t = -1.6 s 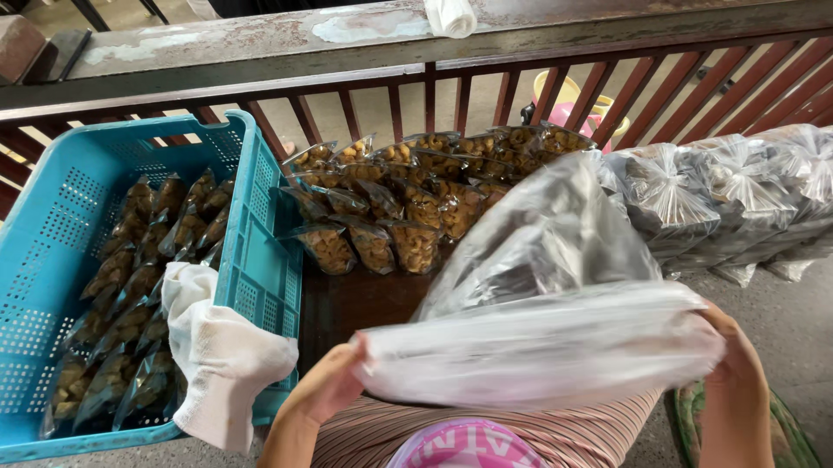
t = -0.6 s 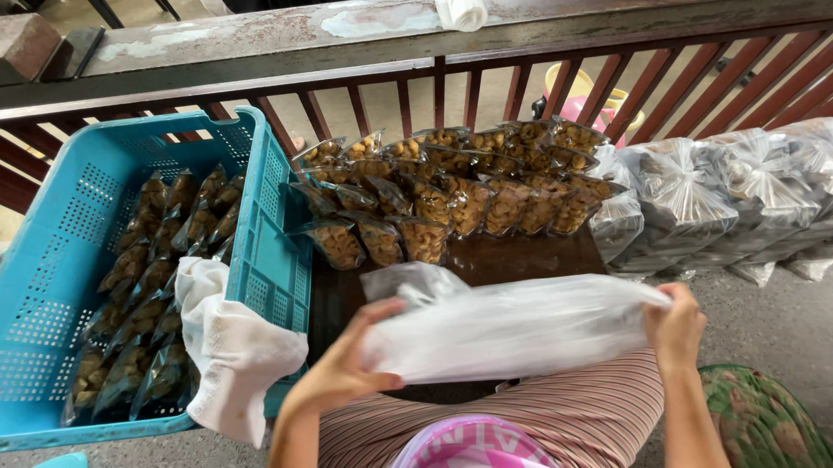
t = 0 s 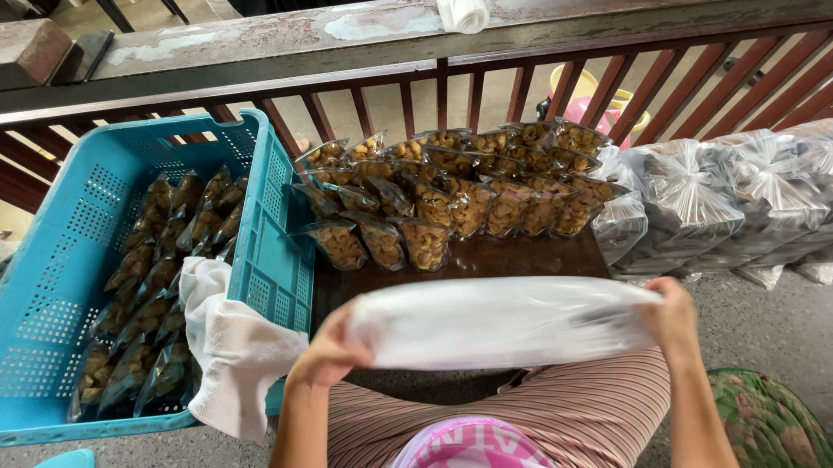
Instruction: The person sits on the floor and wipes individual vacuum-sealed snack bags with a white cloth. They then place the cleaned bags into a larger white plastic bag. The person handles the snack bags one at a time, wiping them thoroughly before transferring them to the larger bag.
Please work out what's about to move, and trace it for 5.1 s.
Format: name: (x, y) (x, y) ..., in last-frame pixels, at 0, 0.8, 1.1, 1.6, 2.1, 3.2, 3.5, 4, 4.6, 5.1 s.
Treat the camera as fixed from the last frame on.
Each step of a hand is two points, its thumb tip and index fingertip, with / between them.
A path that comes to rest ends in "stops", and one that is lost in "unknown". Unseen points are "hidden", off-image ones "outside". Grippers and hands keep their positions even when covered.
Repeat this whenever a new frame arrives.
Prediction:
large white plastic bag: (501, 322) (511, 320) (493, 315) (502, 310) (485, 313) (494, 316) (463, 317) (457, 308) (444, 296) (472, 309)
left hand: (358, 331)/(379, 294) (385, 328)/(381, 284) (336, 292)/(327, 274) (334, 291)/(326, 272) (366, 322)/(367, 327) (348, 304)/(362, 300) (325, 288)/(342, 273) (348, 306)/(355, 296) (325, 297)/(320, 295) (382, 320)/(393, 323)
right hand: (636, 307)/(646, 294) (659, 287)/(642, 283) (630, 313)/(633, 280) (673, 295)/(665, 282) (590, 319)/(607, 286) (635, 309)/(630, 298) (584, 332)/(575, 332) (554, 310)/(570, 282) (543, 308)/(559, 283) (556, 306)/(574, 279)

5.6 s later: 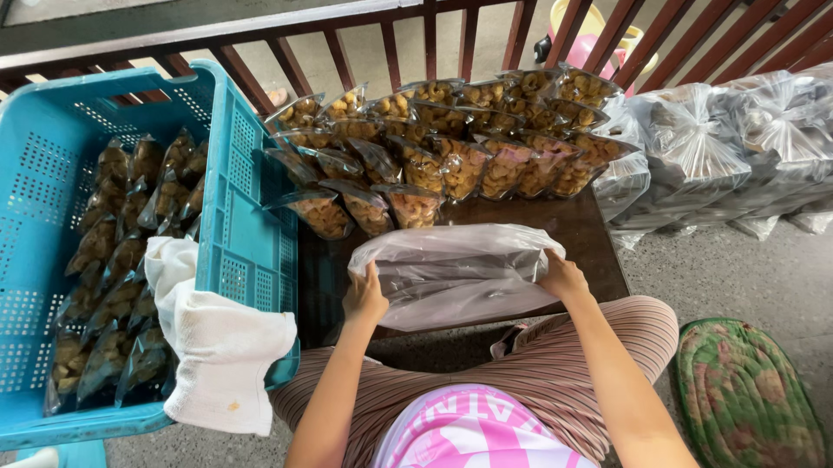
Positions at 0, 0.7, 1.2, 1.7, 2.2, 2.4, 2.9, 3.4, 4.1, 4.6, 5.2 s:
large white plastic bag: (456, 274) (454, 263) (452, 264) (447, 267) (469, 268) (473, 271) (480, 264) (483, 261) (473, 270) (471, 268) (464, 272)
left hand: (378, 295)/(371, 253) (380, 284)/(378, 251) (378, 280)/(378, 252) (429, 277)/(436, 256) (480, 264)/(488, 241) (472, 271)/(481, 236) (486, 277)/(483, 229) (390, 264)/(390, 260) (386, 266)/(397, 256) (387, 270)/(394, 237) (377, 279)/(374, 278)
right hand: (537, 278)/(545, 243) (527, 253)/(533, 236) (471, 295)/(463, 243) (500, 265)/(504, 249) (520, 293)/(505, 254) (530, 292)/(509, 250) (514, 273)/(523, 233) (437, 276)/(426, 256) (427, 300)/(406, 253) (428, 300)/(403, 253) (423, 308)/(407, 263)

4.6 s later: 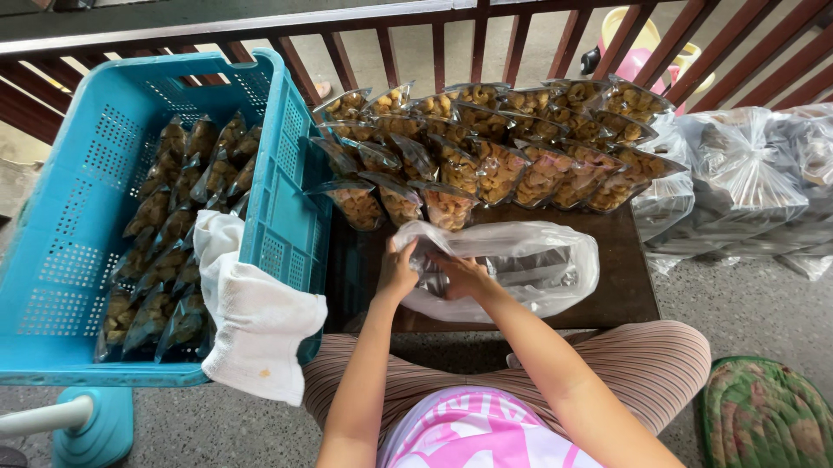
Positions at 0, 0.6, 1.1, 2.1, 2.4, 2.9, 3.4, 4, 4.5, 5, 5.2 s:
large white plastic bag: (495, 270) (487, 274) (491, 276) (473, 272) (480, 281) (488, 285) (489, 285) (490, 286) (487, 285) (480, 280) (480, 286)
clear bag of brown snacks: (448, 208) (448, 208) (448, 208) (448, 208) (448, 208) (448, 208) (448, 208) (445, 212) (532, 318) (491, 285) (492, 282)
left hand: (411, 266)/(420, 234) (401, 275)/(398, 273) (420, 286)/(423, 272) (452, 277)/(456, 267) (454, 290)/(448, 241) (442, 319)/(448, 283) (487, 297)/(484, 262) (490, 318)/(486, 272) (495, 318)/(483, 274) (457, 292)/(460, 267) (405, 235)/(406, 208)
right hand: (450, 299)/(428, 251) (444, 306)/(431, 261) (441, 310)/(432, 259) (505, 290)/(504, 257) (536, 312)/(522, 262) (521, 307)/(532, 267) (522, 298)/(526, 265) (440, 225)/(460, 194) (532, 285)/(519, 301) (493, 266)/(502, 258) (489, 273)/(505, 253)

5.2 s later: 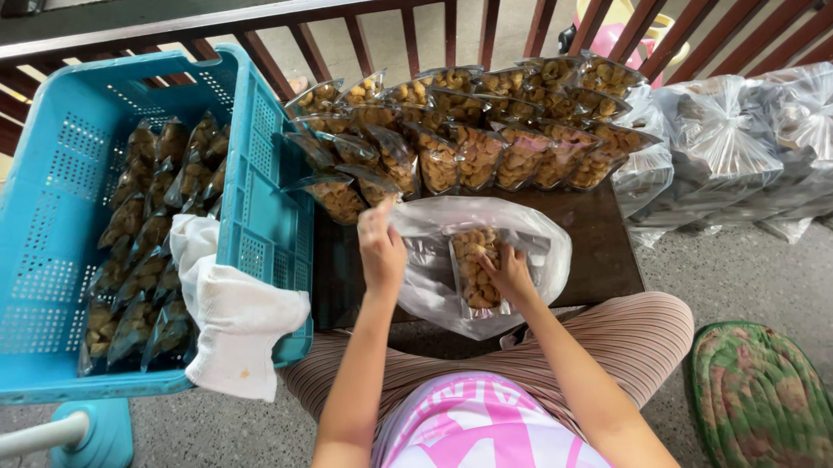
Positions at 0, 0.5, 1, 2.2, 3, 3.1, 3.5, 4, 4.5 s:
clear bag of brown snacks: (479, 270) (470, 277) (478, 298) (457, 275) (472, 271) (474, 271) (482, 269) (481, 274) hidden
clear bag of brown snacks: (376, 187) (383, 203) (475, 236) (503, 285) stops
clear bag of brown snacks: (336, 199) (336, 199) (336, 199) (339, 215) (456, 280) (452, 285) (442, 277) (434, 281) (434, 281)
clear bag of brown snacks: (400, 162) (400, 162) (400, 162) (400, 162) (400, 162) (400, 162) (400, 162) (403, 191) (459, 248)
left hand: (390, 227)/(389, 200) (372, 184)/(375, 182) (443, 200)/(445, 191) (328, 204)/(329, 189) (431, 289)/(424, 265) (429, 300)/(423, 275) (429, 289)/(424, 272) (399, 168)/(403, 166) (437, 190)/(421, 173)
right hand: (475, 262)/(490, 241) (474, 267)/(493, 240) (451, 268)/(506, 229) (464, 276)/(469, 249) (443, 292)/(450, 254) (434, 285)/(441, 250) (433, 275)/(437, 243) (448, 263)/(461, 236) (450, 269)/(463, 219)

